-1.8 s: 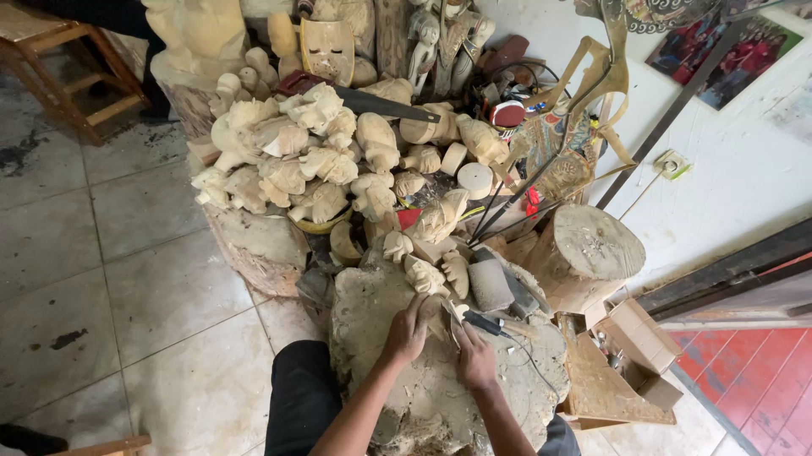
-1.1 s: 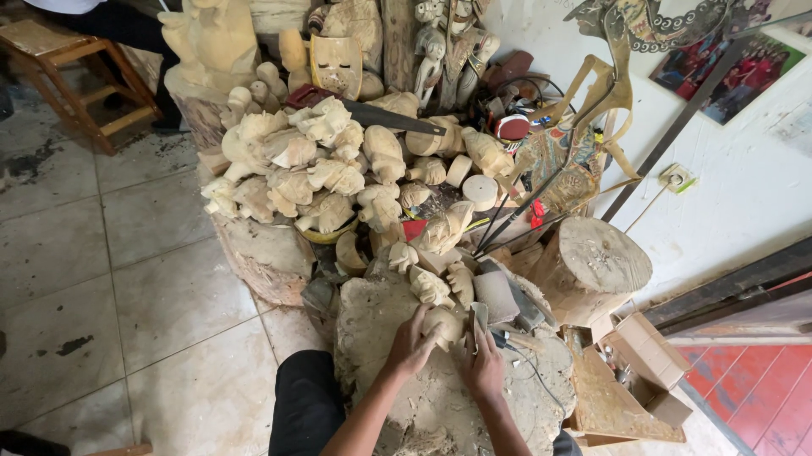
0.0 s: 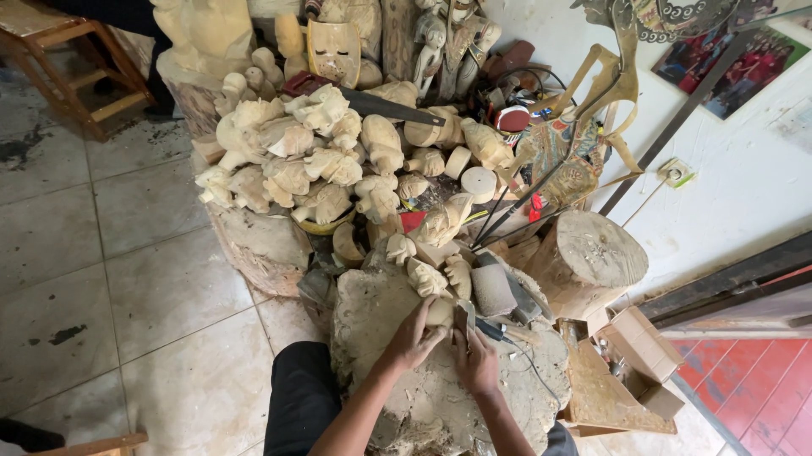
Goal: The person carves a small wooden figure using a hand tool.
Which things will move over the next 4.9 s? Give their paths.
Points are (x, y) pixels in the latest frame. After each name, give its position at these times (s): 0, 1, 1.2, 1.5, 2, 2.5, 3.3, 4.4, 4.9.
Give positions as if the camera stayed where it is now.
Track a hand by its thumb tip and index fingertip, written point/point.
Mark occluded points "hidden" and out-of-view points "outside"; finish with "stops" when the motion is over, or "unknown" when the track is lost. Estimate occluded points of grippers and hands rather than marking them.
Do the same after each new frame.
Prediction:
small carved wooden head: (440, 314) (441, 310) (437, 305) (439, 311) (439, 313) (438, 319) (434, 309) (418, 299) (418, 299)
folded brown sandpaper piece: (464, 320) (463, 314) (455, 319) (462, 317) (461, 316) (453, 316) (463, 308) (451, 295) (451, 295)
left hand: (445, 330)/(437, 296) (444, 328)/(435, 295) (440, 322)/(428, 289) (444, 328)/(438, 294) (443, 331)/(435, 297) (448, 335)/(440, 298) (437, 323)/(429, 290) (418, 310)/(405, 286) (418, 310)/(407, 285)
right hand: (456, 334)/(456, 323) (460, 326)/(459, 325) (454, 332)/(454, 335) (460, 328)/(458, 331) (458, 329)/(458, 328) (461, 333)/(457, 317) (460, 326)/(468, 314) (473, 336)/(458, 325) (474, 336)/(465, 314)

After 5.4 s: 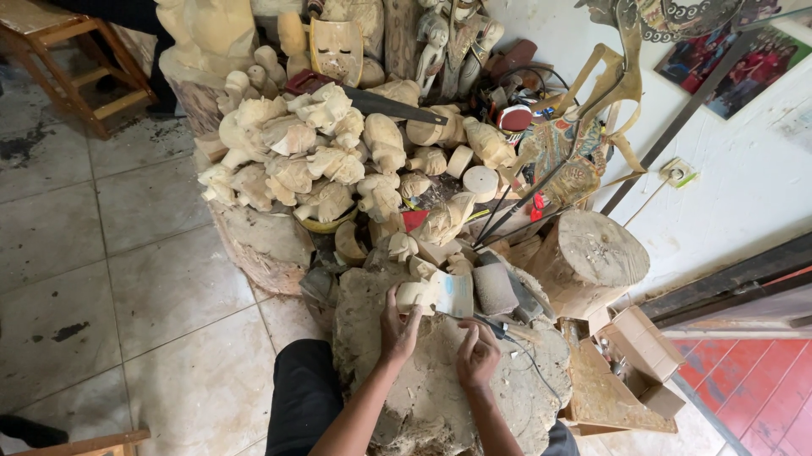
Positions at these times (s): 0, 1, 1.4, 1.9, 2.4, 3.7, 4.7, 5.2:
small carved wooden head: (417, 298) (421, 297) (422, 305) (429, 308) (434, 308) (428, 311) stops
folded brown sandpaper piece: (452, 294) (471, 304) (448, 301) (460, 313) (463, 314) (454, 322) (443, 329) (447, 325)
left hand: (418, 308)/(406, 284) (417, 310)/(409, 287) (426, 311)/(420, 293) (435, 318)/(431, 290) (434, 319)/(432, 291) (432, 313)/(434, 301) (424, 316)/(427, 298) (427, 322)/(433, 305)
right hand: (472, 327)/(456, 334) (467, 324)/(477, 316) (448, 329)/(451, 314) (446, 337)/(475, 306) (439, 340)/(478, 303) (464, 327)/(455, 309) (447, 332)/(441, 312) (454, 328)/(447, 311)

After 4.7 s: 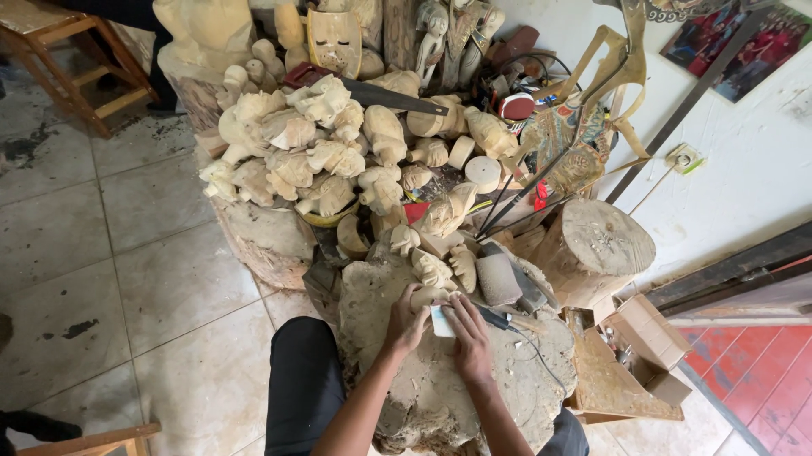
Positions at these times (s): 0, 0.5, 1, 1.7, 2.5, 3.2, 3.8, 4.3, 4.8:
folded brown sandpaper piece: (444, 320) (448, 317) (455, 307) (440, 321) (439, 320) (456, 308) (473, 308) (461, 310) (458, 311)
right hand: (448, 324)/(443, 304) (455, 319)/(448, 303) (464, 314)/(459, 291) (450, 325)/(438, 304) (447, 321)/(437, 300) (467, 318)/(460, 293) (467, 315)/(472, 300) (454, 319)/(459, 309) (451, 320)/(455, 313)

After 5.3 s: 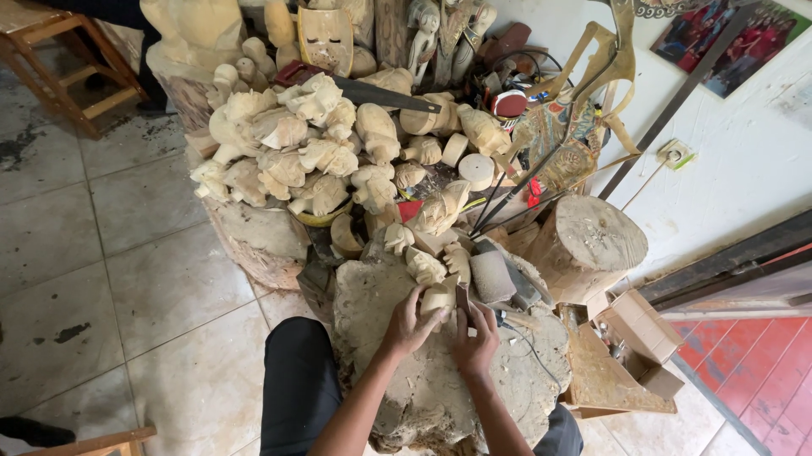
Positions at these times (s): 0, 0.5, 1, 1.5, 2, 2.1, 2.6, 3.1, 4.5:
small carved wooden head: (438, 299) (433, 306) (432, 303) (440, 310) (441, 313) (442, 312) (443, 316) (433, 305) (426, 300)
left hand: (441, 312)/(431, 286) (437, 307)/(437, 294) (435, 303)/(440, 289) (445, 313)/(437, 294) (446, 315)/(438, 294) (446, 312)/(440, 296) (444, 315)/(437, 301) (423, 300)/(432, 291) (417, 295)/(422, 290)

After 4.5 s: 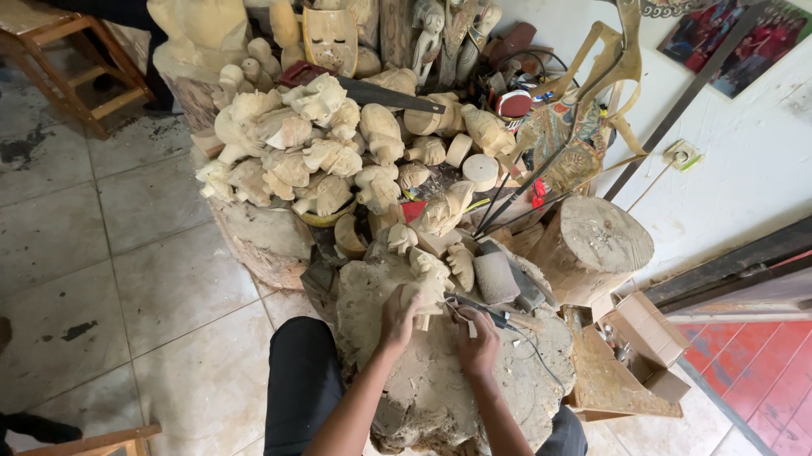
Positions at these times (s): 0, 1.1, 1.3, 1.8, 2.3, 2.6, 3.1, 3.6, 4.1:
small carved wooden head: (428, 299) (439, 303) (442, 303) (447, 305) (452, 304) (453, 304) (451, 304) (440, 304) (443, 309)
folded brown sandpaper piece: (459, 315) (468, 311) (471, 308) (473, 309) (478, 308) (477, 308) (476, 308) (469, 311) (467, 314)
left hand: (418, 294)/(424, 289) (450, 318)/(435, 294) (451, 322)/(436, 296) (448, 325)/(440, 299) (450, 327)/(442, 292) (454, 329)/(442, 294) (451, 333)/(442, 293) (446, 319)/(437, 287) (451, 326)/(449, 292)
right hand: (457, 318)/(458, 309) (466, 316)/(471, 309) (467, 314)/(474, 308) (470, 314)/(476, 312) (472, 313)/(479, 312) (472, 314)/(476, 312) (471, 314)/(477, 312) (467, 315)/(469, 307) (465, 316)/(467, 307)

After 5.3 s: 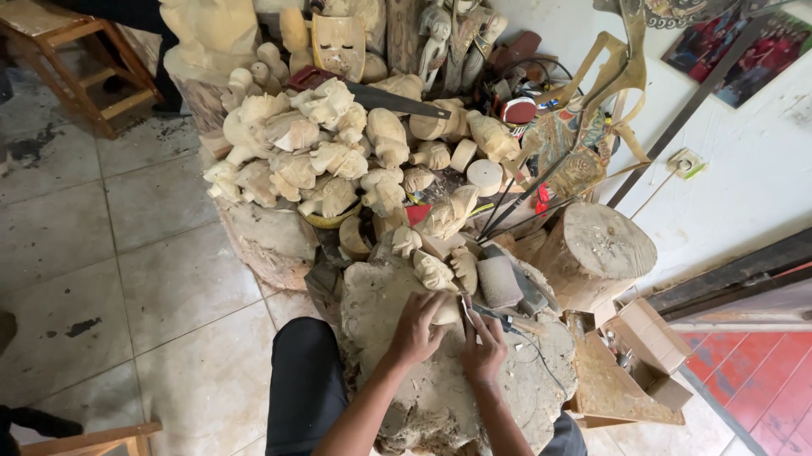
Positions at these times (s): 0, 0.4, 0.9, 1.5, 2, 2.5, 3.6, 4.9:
small carved wooden head: (443, 309) (440, 300) (443, 302) (439, 296) (448, 305) (452, 308) (427, 281) (427, 279)
folded brown sandpaper piece: (468, 315) (464, 310) (467, 311) (463, 312) (470, 310) (474, 309) (448, 318) (452, 319)
left hand: (447, 321)/(450, 290) (448, 313)/(439, 281) (454, 313)/(446, 281) (447, 310)/(436, 278) (454, 315)/(451, 284) (463, 323)/(460, 296) (433, 298)/(412, 277) (432, 293)/(412, 271)
right hand: (467, 322)/(470, 309) (464, 320)/(464, 308) (467, 318)/(469, 305) (465, 319)/(465, 307) (470, 317)/(472, 305) (477, 311)/(477, 301) (458, 324)/(460, 305) (495, 322)/(493, 311)

